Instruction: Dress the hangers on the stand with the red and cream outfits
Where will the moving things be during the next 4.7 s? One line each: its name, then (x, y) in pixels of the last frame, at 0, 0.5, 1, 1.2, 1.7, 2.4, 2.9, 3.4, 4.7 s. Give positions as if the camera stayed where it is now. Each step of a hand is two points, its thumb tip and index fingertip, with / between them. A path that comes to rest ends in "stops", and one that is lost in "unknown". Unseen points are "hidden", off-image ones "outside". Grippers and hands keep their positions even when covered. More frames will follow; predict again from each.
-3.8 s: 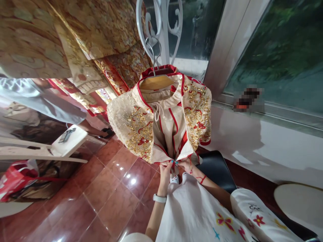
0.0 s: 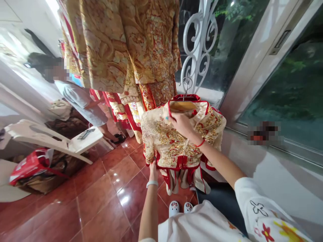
cream jacket with gold embroidery: (182, 141) (181, 139) (183, 139) (180, 139) (184, 137) (185, 137) (187, 134) (185, 134) (180, 134)
left hand: (155, 160)/(156, 159) (157, 160)/(158, 161) (160, 158)/(159, 159) (156, 163)/(156, 166) (208, 113)/(208, 104) (201, 114)/(204, 100) (199, 110)/(199, 107) (199, 122)/(201, 120) (177, 154)/(179, 155)
right hand: (167, 114)/(169, 119) (148, 121)/(141, 116) (143, 125)/(140, 127) (179, 131)/(173, 128) (225, 120)/(225, 124) (215, 120)/(211, 112) (211, 118)/(208, 111) (199, 107)/(199, 106) (181, 157)/(178, 146)

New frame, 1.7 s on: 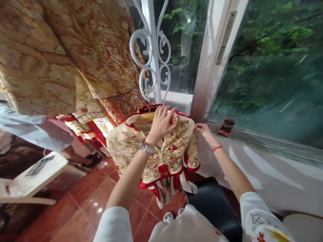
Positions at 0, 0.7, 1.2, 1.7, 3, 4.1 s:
left hand: (175, 122)/(174, 113) (169, 123)/(169, 109) (166, 120)/(166, 117) (168, 133)/(169, 130) (157, 167)/(159, 167) (160, 165)/(163, 167)
right hand: (192, 124)/(194, 128) (185, 125)/(181, 118) (181, 125)/(177, 118) (166, 117)/(167, 115) (157, 171)/(155, 159) (152, 132)/(156, 127)

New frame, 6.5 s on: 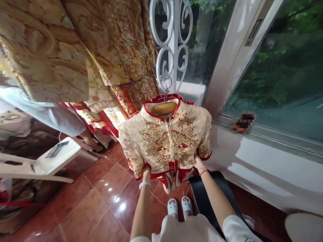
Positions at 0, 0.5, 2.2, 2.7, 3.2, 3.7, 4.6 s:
right hand: (190, 152)/(190, 155) (199, 155)/(199, 155) (168, 135)/(174, 142) (168, 132)/(173, 137) (169, 138)/(174, 142) (169, 135)/(173, 140) (168, 125)/(172, 131)

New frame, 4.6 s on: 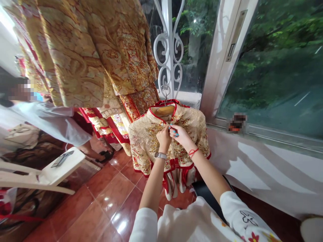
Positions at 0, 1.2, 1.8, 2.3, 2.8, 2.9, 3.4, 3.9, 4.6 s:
cream jacket with gold embroidery: (169, 140) (172, 141) (166, 141) (163, 137) (162, 140) (161, 139) (169, 139) (171, 135) (166, 139)
left hand: (168, 131)/(169, 131) (150, 167)/(151, 168) (178, 172)/(179, 173) unknown
right hand: (168, 124)/(171, 129) (136, 131)/(136, 128) (184, 110)/(183, 106) (191, 117)/(190, 116) (198, 134)/(196, 125) (196, 133)/(198, 128) (183, 145)/(187, 142) unknown

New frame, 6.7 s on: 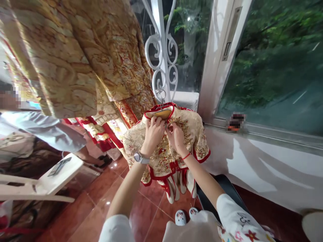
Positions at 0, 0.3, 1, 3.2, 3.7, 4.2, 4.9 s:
cream jacket with gold embroidery: (168, 145) (168, 145) (167, 143) (262, 234) stops
cream skirt with red trim: (178, 186) (178, 186) (178, 186) (172, 159) (171, 155) (171, 156) (170, 157)
left hand: (163, 127)/(165, 123) (163, 130)/(167, 127) (153, 133)/(155, 134) (176, 207)/(177, 204) (164, 140)/(163, 134) (159, 140)/(166, 138) (168, 139)/(171, 140)

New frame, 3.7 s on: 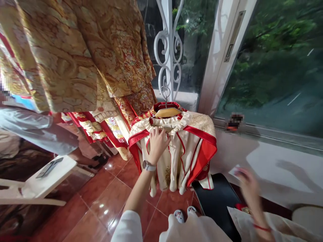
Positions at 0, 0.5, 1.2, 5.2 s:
cream skirt with red trim: (172, 153) (172, 155) (172, 156) (236, 185)
red jacket with gold embroidery: (166, 106) (166, 106) (166, 106) (169, 135)
left hand: (166, 137)/(165, 132) (162, 138)/(169, 136) (171, 137)/(174, 138) (167, 126)/(169, 125)

